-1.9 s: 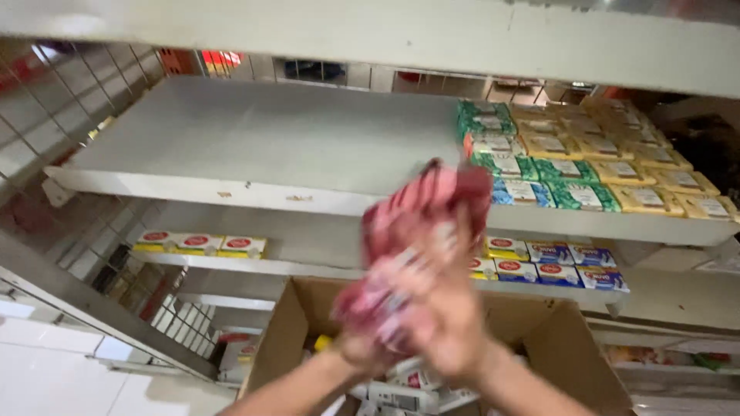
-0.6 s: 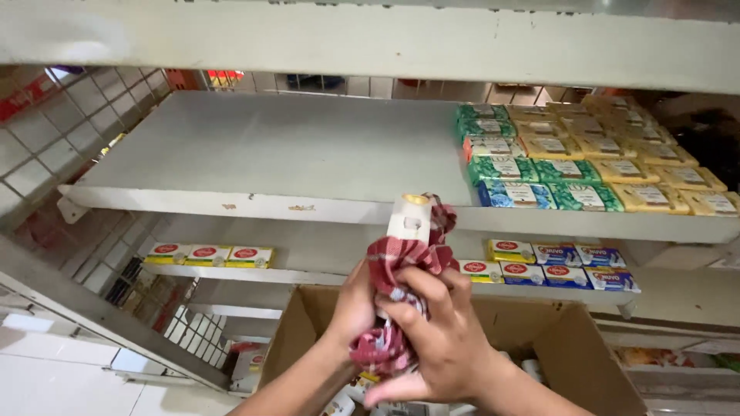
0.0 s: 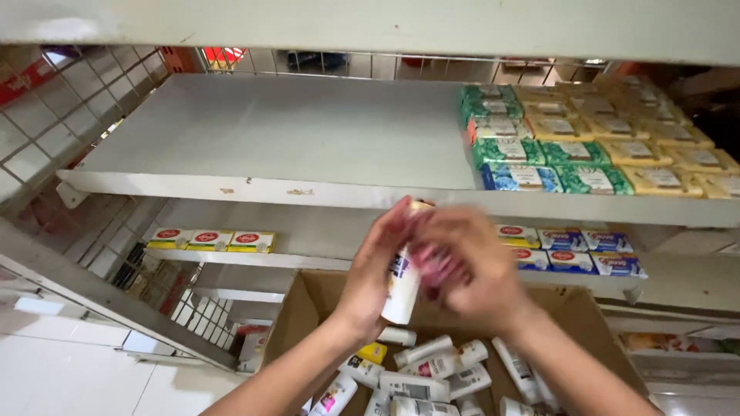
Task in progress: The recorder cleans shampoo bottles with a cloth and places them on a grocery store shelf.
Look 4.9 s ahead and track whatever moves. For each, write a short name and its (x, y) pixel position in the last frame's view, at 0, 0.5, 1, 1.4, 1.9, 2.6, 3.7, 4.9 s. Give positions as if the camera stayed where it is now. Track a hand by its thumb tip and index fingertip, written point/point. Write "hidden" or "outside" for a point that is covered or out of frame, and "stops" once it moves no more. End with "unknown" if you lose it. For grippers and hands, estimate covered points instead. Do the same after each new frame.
red plaid cloth: (437, 260) (397, 306) (420, 306) (455, 270) (438, 294) (469, 279) (467, 282) (496, 247)
white Pantene bottle with blue label: (404, 268) (399, 249) (399, 284) (419, 291) (413, 277) (418, 279) (420, 278) (415, 253)
left hand: (380, 240)/(403, 209) (381, 228)/(404, 206) (393, 245)/(417, 228) (397, 249)/(417, 223) (394, 241)/(422, 219) (398, 246)/(427, 246) (408, 247)/(421, 217) (409, 247)/(410, 219)
right hand: (430, 276)/(416, 249) (399, 308)/(395, 285) (399, 320)/(405, 299) (426, 281)/(442, 257) (433, 286)/(441, 263) (440, 270)/(450, 255) (431, 285)/(440, 266) (495, 236)/(503, 210)

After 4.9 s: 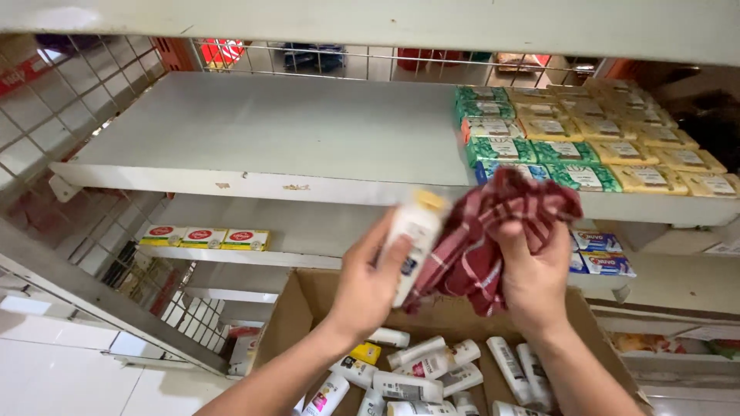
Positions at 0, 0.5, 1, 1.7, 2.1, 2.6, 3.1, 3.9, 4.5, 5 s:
red plaid cloth: (491, 237) (475, 290) (407, 305) (613, 162) (581, 146) (498, 179) stops
white Pantene bottle with blue label: (412, 246) (421, 294) (388, 242) (378, 234) (322, 199) outside outside outside outside hidden
left hand: (405, 240)/(407, 213) (433, 270)/(445, 281) (363, 226)/(379, 211) (342, 208)/(379, 205) (314, 215)/(299, 161) outside outside outside outside (360, 278)/(357, 263)
right hand: (491, 230)/(499, 204) (482, 295)/(459, 232) (376, 330)/(410, 219) (634, 125)/(672, 117) (602, 131)/(617, 124) (46, 49)/outside outside outside outside (386, 293)/(382, 276)

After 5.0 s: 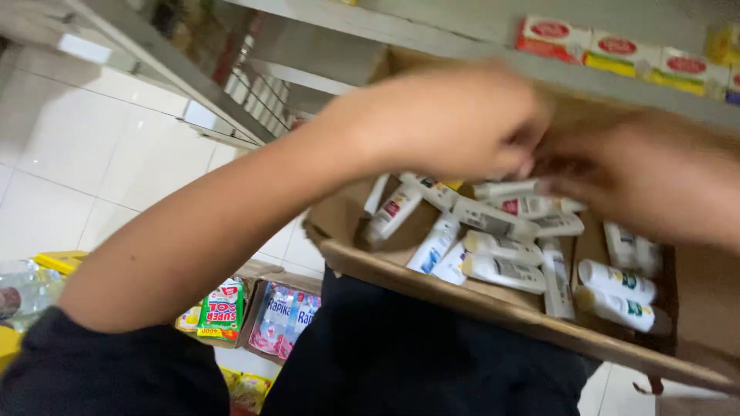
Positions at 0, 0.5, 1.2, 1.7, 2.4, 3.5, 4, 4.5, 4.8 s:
white Pantene bottle with black label: (430, 191) (427, 230) (425, 253) (417, 256) (430, 256) (528, 156) outside (727, 145) (720, 141)
white shampoo bottle with barcode label: (495, 220) (495, 220) (522, 262) (502, 237) (506, 240) (499, 274) (499, 274) hidden hidden
left hand: (544, 146)/(534, 126) (433, 259)/(437, 248) (416, 249)/(424, 232) (406, 257)/(404, 241) (429, 270)/(424, 250) (534, 123)/(559, 144) outside outside outside
right hand: (540, 178)/(533, 158) (513, 344)/(493, 304) (528, 285)/(520, 289) (442, 272)/(451, 258) (454, 277)/(450, 249) outside outside (713, 148)/outside (669, 161)/(738, 83)

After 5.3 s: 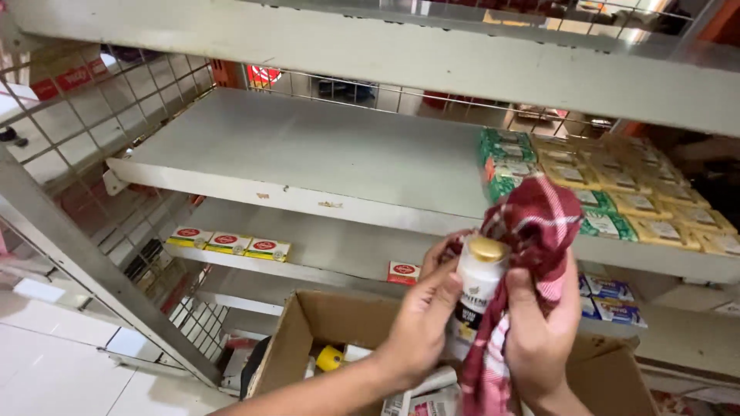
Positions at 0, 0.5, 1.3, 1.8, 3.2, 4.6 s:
red plaid cloth: (526, 260) (525, 238) (487, 251) (429, 264) (396, 304) (459, 286)
white Pantene bottle with black label: (475, 295) (474, 310) hidden hidden (408, 226) (435, 273)
left hand: (451, 268)/(466, 240) (448, 294)/(455, 250) (444, 300)/(448, 234) (403, 256)/(416, 216) (421, 279)/(415, 226) (422, 259)/(448, 236)
right hand: (493, 281)/(518, 249) (492, 270)/(508, 227) (457, 288)/(497, 229) (418, 312)/(454, 242) (405, 337)/(409, 287) (430, 294)/(451, 238)

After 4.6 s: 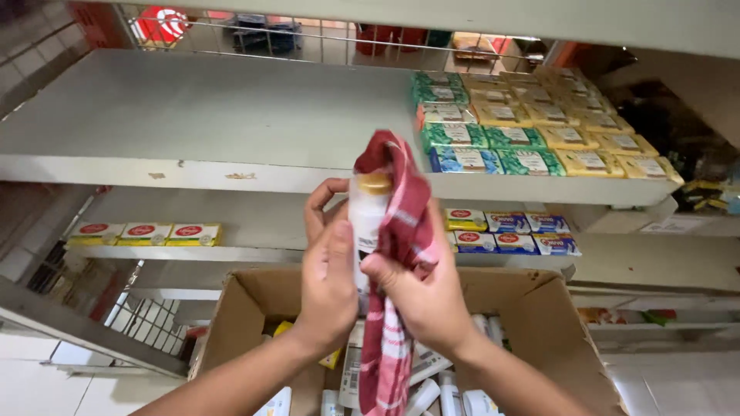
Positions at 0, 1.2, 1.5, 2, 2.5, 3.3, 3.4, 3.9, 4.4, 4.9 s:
red plaid cloth: (395, 248) (277, 247) (337, 260) (421, 247) (406, 265) (183, 344) (192, 358) (268, 254) (312, 272) (377, 371)
white Pantene bottle with black label: (369, 237) (265, 173) (298, 189) (381, 252) (345, 266) (249, 208) (246, 212) (274, 168) (289, 204) (370, 286)
left hand: (352, 224)/(382, 195) (260, 202)/(306, 198) (295, 209)/(338, 199) (378, 285)/(381, 208) (343, 240)/(363, 226) (216, 231)/(303, 224) (211, 229)/(294, 223) (256, 197)/(304, 206) (263, 219)/(331, 213) (333, 317)/(360, 262)
right hand: (367, 260)/(389, 198) (296, 287)/(297, 222) (365, 247)/(346, 224) (404, 213)/(401, 196) (382, 253)/(381, 184) (258, 379)/(232, 308) (253, 378)/(234, 310) (289, 302)/(284, 243) (350, 279)/(329, 255) (367, 277)/(376, 211)

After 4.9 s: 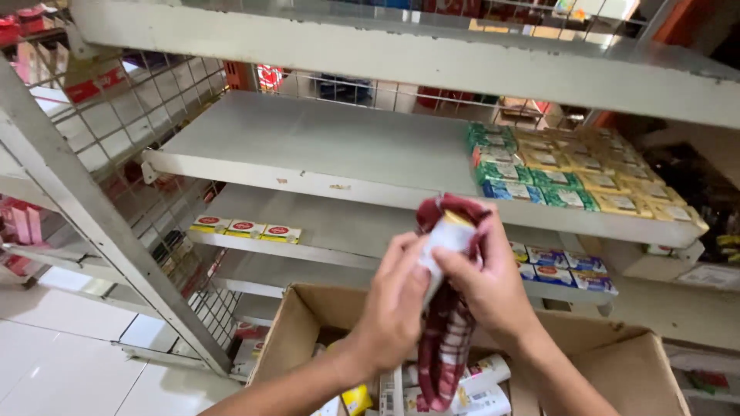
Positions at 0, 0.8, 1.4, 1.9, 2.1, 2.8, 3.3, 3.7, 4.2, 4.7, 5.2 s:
red plaid cloth: (449, 300) (478, 281) (466, 306) (431, 265) (456, 259) (541, 155) (485, 139) stops
white Pantene bottle with black label: (443, 254) (448, 268) (467, 266) (406, 223) (398, 231) (353, 164) outside outside outside outside outside
left hand: (421, 265)/(437, 239) (441, 265)/(438, 219) (435, 275)/(443, 252) (399, 228)/(416, 228) (406, 226)/(423, 223) (371, 206)/(341, 148) (241, 40)/outside (213, 36)/outside (204, 50)/(207, 10) (209, 59)/(205, 7) (208, 57)/(204, 4)
right hand: (442, 247)/(448, 207) (484, 230)/(499, 171) (479, 266)/(470, 217) (440, 291)/(417, 249) (474, 264)/(440, 238) (532, 155)/(559, 133) (245, 26)/outside outside (225, 13)/(226, 0) (222, 5)/outside (222, 4)/outside

